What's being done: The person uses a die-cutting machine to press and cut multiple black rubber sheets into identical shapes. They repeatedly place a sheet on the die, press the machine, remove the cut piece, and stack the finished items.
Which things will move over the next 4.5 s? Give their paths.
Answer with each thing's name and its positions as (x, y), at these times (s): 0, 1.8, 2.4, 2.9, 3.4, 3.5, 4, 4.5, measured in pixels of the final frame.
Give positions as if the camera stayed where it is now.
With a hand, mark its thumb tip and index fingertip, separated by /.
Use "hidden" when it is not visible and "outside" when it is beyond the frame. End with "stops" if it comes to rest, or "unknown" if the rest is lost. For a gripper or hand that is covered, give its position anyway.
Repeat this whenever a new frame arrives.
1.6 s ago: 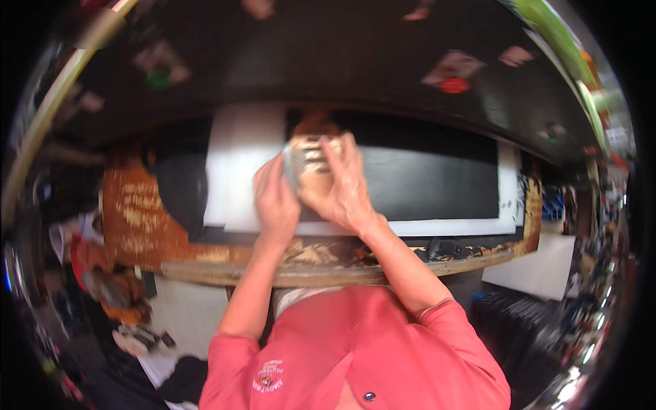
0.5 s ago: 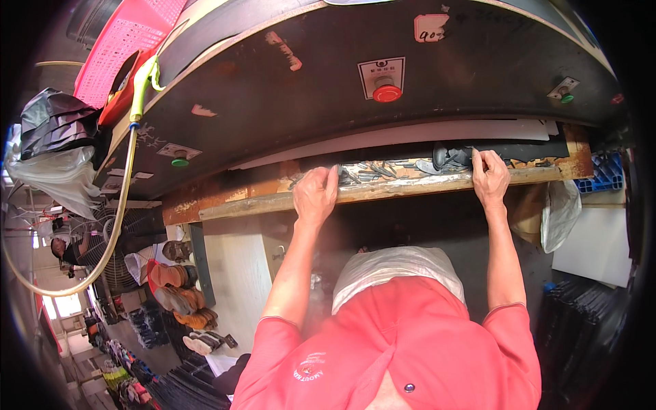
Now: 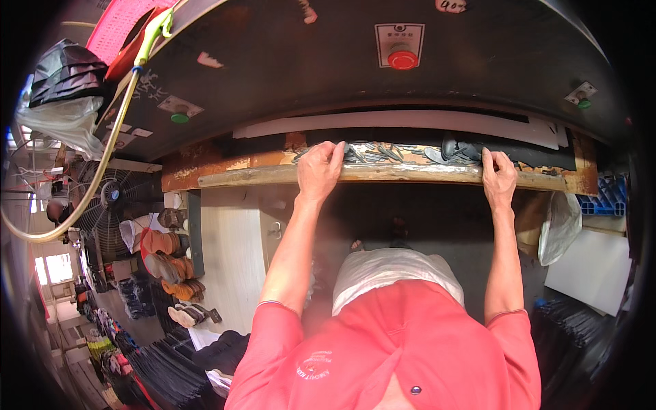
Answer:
orange wooden cutting die: hidden (346, 125) (376, 108) (372, 102) (375, 122) (379, 128) stops
worn wooden sliding press table: (390, 156) (331, 182) (331, 182) (331, 182) (399, 173) (406, 176) (397, 232) (394, 241)
black slotted rubber cutout: hidden (283, 157) (222, 172) (216, 173) stops
left hand: (342, 145)/(333, 156) (261, 186)/(269, 182) (246, 187)/(230, 177) (305, 169)/(298, 153) (361, 231)/(357, 236) (357, 228)/(352, 235) (347, 216)/(340, 224) (343, 221)/(333, 228)
right hand: (486, 152)/(487, 161) (365, 142)/(362, 118) (379, 154)/(385, 111) (379, 149)/(381, 109) (380, 123)/(391, 101) (433, 108)/(434, 105) (572, 150)/(565, 152) (501, 192)/(504, 195)

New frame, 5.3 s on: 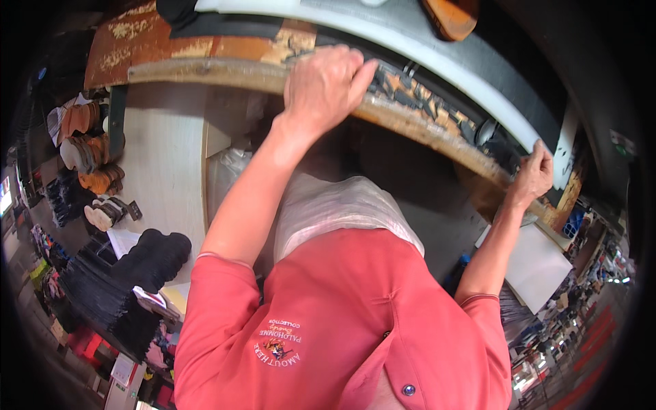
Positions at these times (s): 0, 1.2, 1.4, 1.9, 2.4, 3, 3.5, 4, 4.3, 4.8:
orange wooden cutting die: (451, 12) (474, 75) (474, 80) (472, 80) (499, 78) (494, 75) (484, 89) (470, 100) (448, 123) (448, 123)
worn wooden sliding press table: (390, 61) (370, 106) (370, 106) (370, 106) (370, 106) (370, 106) (370, 106) (370, 106) (407, 117) (426, 133)
black rubber sheet: (477, 56) (477, 56) (477, 56) (477, 56) (477, 56) (477, 56) (464, 85) (450, 214) stops
black slotted rubber cutout: hidden (459, 66) (367, 34) (174, 36) (123, 117) stops
left hand: (371, 65)/(350, 75) (435, 135)/(439, 106) (313, 74)/(318, 61) (175, 81)/(149, 70) (338, 86)/(333, 57) (387, 50)/(384, 17) (410, 7)/outside (404, 174)/(406, 172) (406, 178)/(408, 179) (457, 200)/(459, 201)
right hand: (537, 138)/(531, 140) (474, 125)/(477, 80) (478, 132)/(478, 84) (485, 133)/(475, 85) (471, 124)/(500, 93) (465, 118)/(494, 86) (464, 127)/(500, 115) (493, 130)/(510, 124) (572, 235)/(565, 219) (538, 227)/(530, 219)

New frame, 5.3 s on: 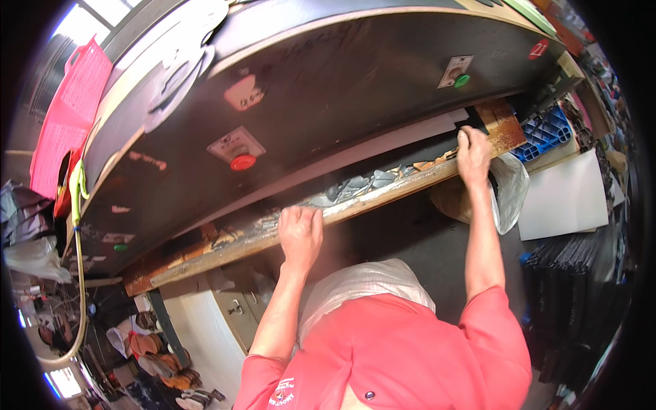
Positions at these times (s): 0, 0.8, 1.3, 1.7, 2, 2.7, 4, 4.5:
orange wooden cutting die: (304, 181) (304, 181) (304, 181) (304, 181) (324, 188) (342, 189) (371, 198) (371, 198)
worn wooden sliding press table: (333, 197) (326, 223) (324, 238) (319, 236) (305, 245) stops
black slotted rubber cutout: hidden hidden hidden hidden hidden (310, 217) (290, 273) (276, 283)
left hand: (319, 211)/(316, 212) (346, 278)/(344, 278) (356, 310)/(350, 311) (359, 313)/(353, 313) (343, 308)/(344, 307) (346, 250)/(335, 229) (290, 284)/(299, 253) (274, 269)/(281, 249)
right hand: (464, 134)/(465, 129) (396, 185)/(398, 178) (412, 203)/(412, 198) (414, 206)/(415, 199) (339, 240)/(353, 198) (354, 247)/(349, 195) (298, 216)/(295, 184) (351, 161)/(342, 161)

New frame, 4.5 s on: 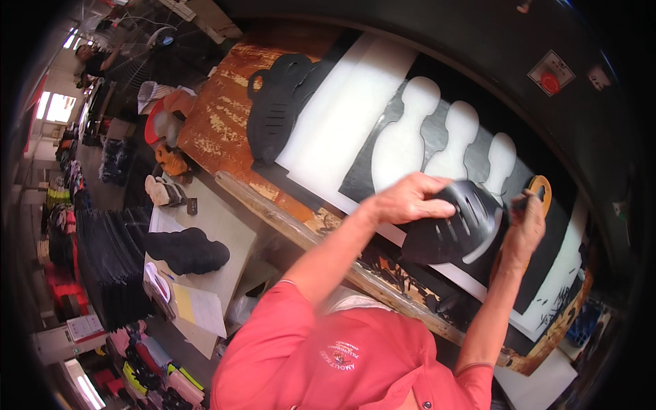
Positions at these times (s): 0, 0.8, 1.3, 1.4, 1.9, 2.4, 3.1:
orange wooden cutting die: (537, 200) (520, 233) (521, 216) (521, 216) (509, 224) (493, 228) hidden
worn wooden sliding press table: (395, 200) (395, 200) (395, 200) (395, 200) (395, 200) (444, 237) (470, 228)
black slotted rubber cutout: (456, 220) (291, 105) (291, 105) (291, 105) (291, 105) hidden hidden
left hand: (446, 207)/(457, 199) (349, 135)/(344, 115) (416, 184)/(426, 166) (417, 184)/(426, 168) (417, 290)/(417, 290) (412, 271)/(405, 272) (443, 242)/(424, 246)
right hand: (531, 199)/(522, 192) (488, 273)/(523, 249) (492, 249)/(519, 228) (491, 252)/(520, 230) (481, 261)/(515, 244) (592, 291)/(588, 290) (514, 295)/(510, 298)

